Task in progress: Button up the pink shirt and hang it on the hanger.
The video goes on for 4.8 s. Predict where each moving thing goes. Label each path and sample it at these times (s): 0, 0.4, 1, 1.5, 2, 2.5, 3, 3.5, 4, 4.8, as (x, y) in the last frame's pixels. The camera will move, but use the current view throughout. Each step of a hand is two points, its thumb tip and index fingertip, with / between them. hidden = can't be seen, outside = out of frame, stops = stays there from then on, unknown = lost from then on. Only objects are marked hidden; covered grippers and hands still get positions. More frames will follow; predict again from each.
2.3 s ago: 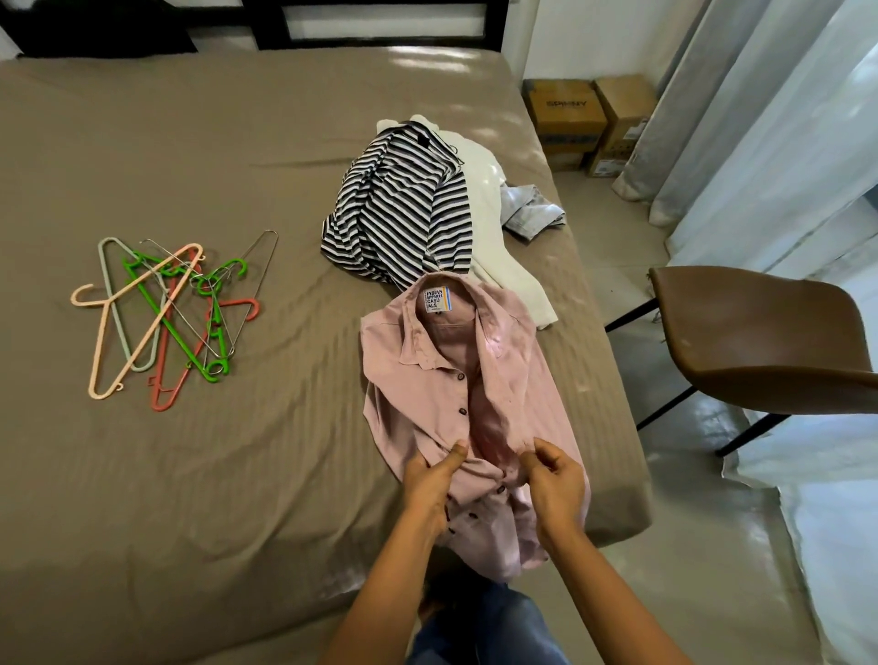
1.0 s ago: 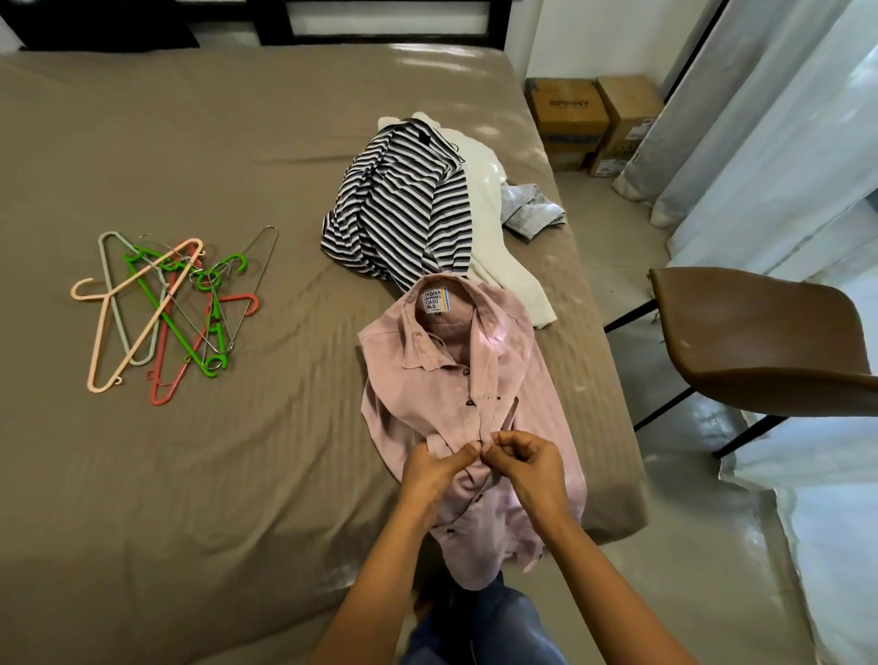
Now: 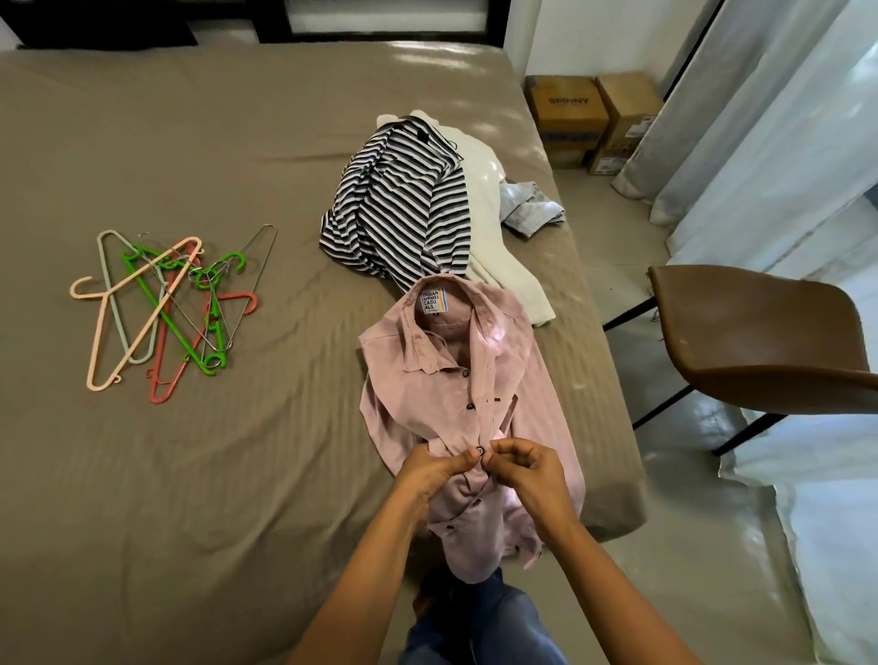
pink button-up shirt: (473, 418) (472, 419) (472, 420) (474, 422) (477, 422) (476, 422) (475, 424) (474, 424) (474, 424) (480, 439)
left hand: (479, 452)/(470, 455) (483, 456)/(476, 456) (479, 449)/(464, 453) (488, 459)/(470, 444) (496, 450)/(474, 453) (482, 463)/(463, 459) (474, 469)/(461, 468) (475, 456)/(458, 442) (469, 458)/(461, 461) (470, 437)/(465, 424)
right hand: (485, 459)/(485, 452) (488, 459)/(485, 450) (487, 459)/(480, 452) (488, 461)/(482, 465) (502, 453)/(498, 458) (490, 462)/(489, 462) (496, 472)/(488, 475) (491, 478)/(487, 484) (477, 441)/(480, 446) (514, 428)/(517, 447)

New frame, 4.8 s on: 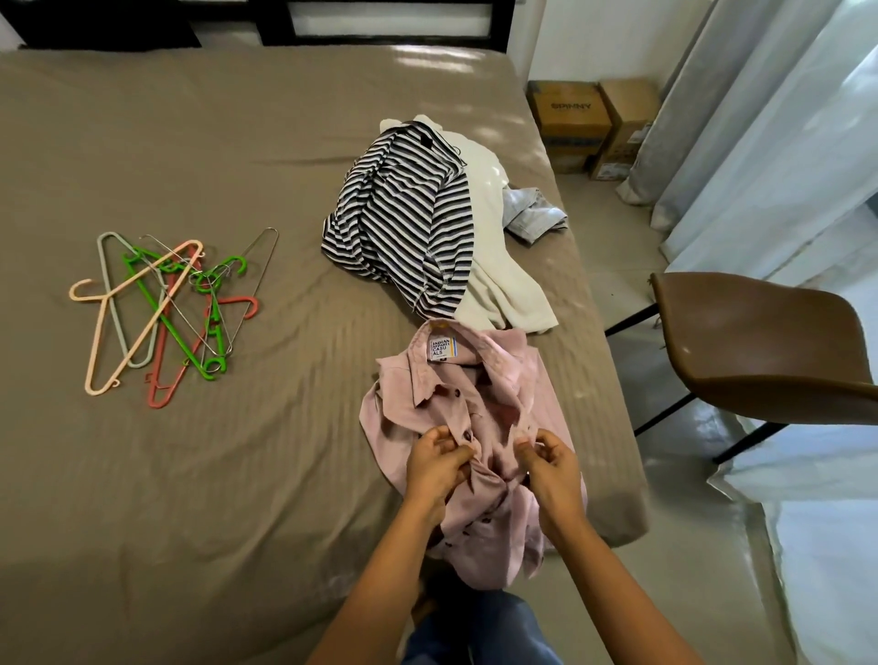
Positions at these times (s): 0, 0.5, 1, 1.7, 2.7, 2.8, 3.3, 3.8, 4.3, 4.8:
left hand: (472, 448)/(468, 435) (446, 409)/(446, 405) (470, 420)/(471, 425) (470, 417)/(466, 439) (477, 429)/(457, 434) (480, 427)/(468, 438) (481, 431)/(466, 438) (468, 436)/(455, 441) (458, 443)/(453, 451) (473, 442)/(465, 446)
right hand: (518, 440)/(521, 458) (539, 416)/(539, 417) (481, 426)/(481, 431) (484, 434)/(482, 435) (480, 442)/(486, 454) (482, 443)/(487, 456) (475, 444)/(480, 450) (472, 447)/(480, 450) (476, 455)/(473, 463) (479, 447)/(481, 448)

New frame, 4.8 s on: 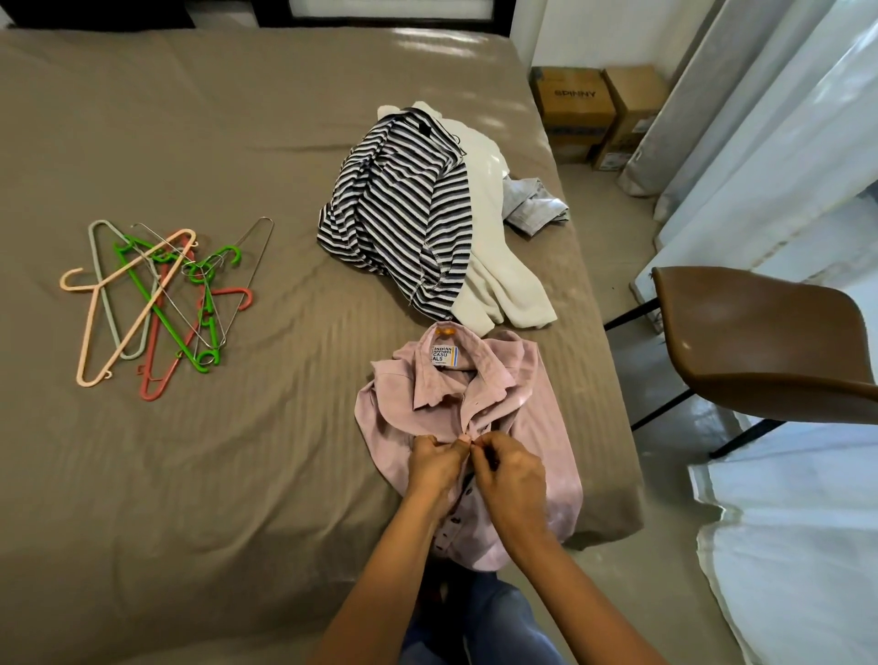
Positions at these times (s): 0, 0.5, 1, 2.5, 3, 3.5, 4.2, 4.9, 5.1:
pink button-up shirt: (472, 439) (477, 438) (473, 448) (472, 383) (472, 383) (472, 404) (470, 399) (453, 410) (452, 409)
thin metal wire hanger: (174, 285) (174, 285) (174, 285) (197, 273) (340, 291) (457, 267) (470, 290) (432, 293) (427, 295)
left hand: (468, 440)/(460, 443) (471, 426)/(459, 424) (454, 383)/(432, 386) (240, 312)/(232, 315) (376, 340)/(380, 345) (368, 315)/(352, 309) (425, 259)/(416, 268) (395, 289)/(389, 295) (392, 287)/(390, 294)
right hand: (473, 447)/(475, 447) (484, 431)/(485, 436) (490, 360)/(481, 362) (390, 394)/(381, 383) (365, 305)/(358, 306) (538, 324)/(507, 306) (506, 303)/(494, 304) (489, 323)/(508, 308) (476, 308)/(494, 296)

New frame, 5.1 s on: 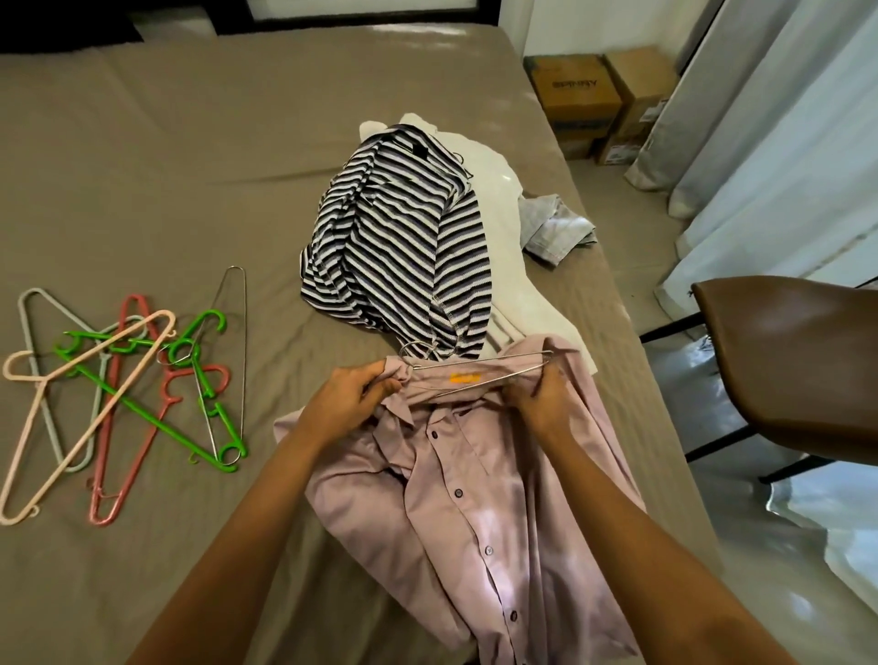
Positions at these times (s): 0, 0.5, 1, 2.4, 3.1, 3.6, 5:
pink button-up shirt: (483, 500) (491, 496) (506, 480) (503, 451) (501, 456) stops
thin metal wire hanger: (446, 380) (440, 366) (466, 347) (489, 316) stops
left hand: (400, 378)/(397, 381) (391, 373)/(374, 387) (444, 316)/(438, 322) (480, 349)/(472, 351) (481, 371)/(488, 364) (484, 363)/(476, 354) (486, 361)/(470, 361)
right hand: (508, 381)/(527, 360) (575, 350)/(566, 330) (565, 345)/(559, 340) (514, 354)/(515, 377) (500, 368)/(504, 363) (505, 381)/(508, 372) (499, 375)/(498, 374)

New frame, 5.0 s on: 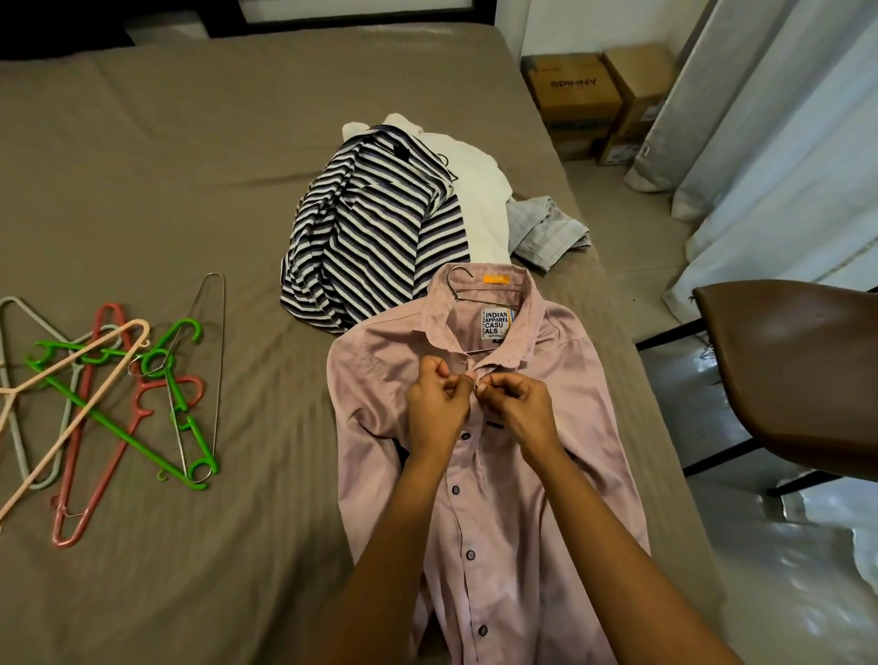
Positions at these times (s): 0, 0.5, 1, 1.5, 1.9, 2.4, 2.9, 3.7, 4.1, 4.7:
pink button-up shirt: (487, 477) (488, 478) (487, 479) (486, 479) (487, 478) (488, 480) (489, 477) (486, 472) (485, 452) (588, 512)
thin metal wire hanger: (466, 326) (466, 326) (466, 326) (466, 326) (466, 326) (466, 326) (466, 326) (466, 326) (465, 319) (609, 294)
left hand: (464, 375)/(447, 375) (475, 372)/(441, 380) (464, 377)/(450, 371) (475, 381)/(452, 374) (470, 378)/(457, 373) (456, 387)/(441, 373) (462, 386)/(443, 378) (453, 398)/(448, 386) (450, 302)/(426, 283) (502, 297)/(511, 239)
right hand: (479, 390)/(478, 388) (479, 388)/(479, 387) (480, 392)/(481, 389) (482, 389)/(481, 391) (486, 383)/(483, 392) (487, 390)/(481, 392) (486, 393)/(482, 394) (490, 385)/(491, 389) (488, 297)/(484, 286) (685, 268)/(666, 257)

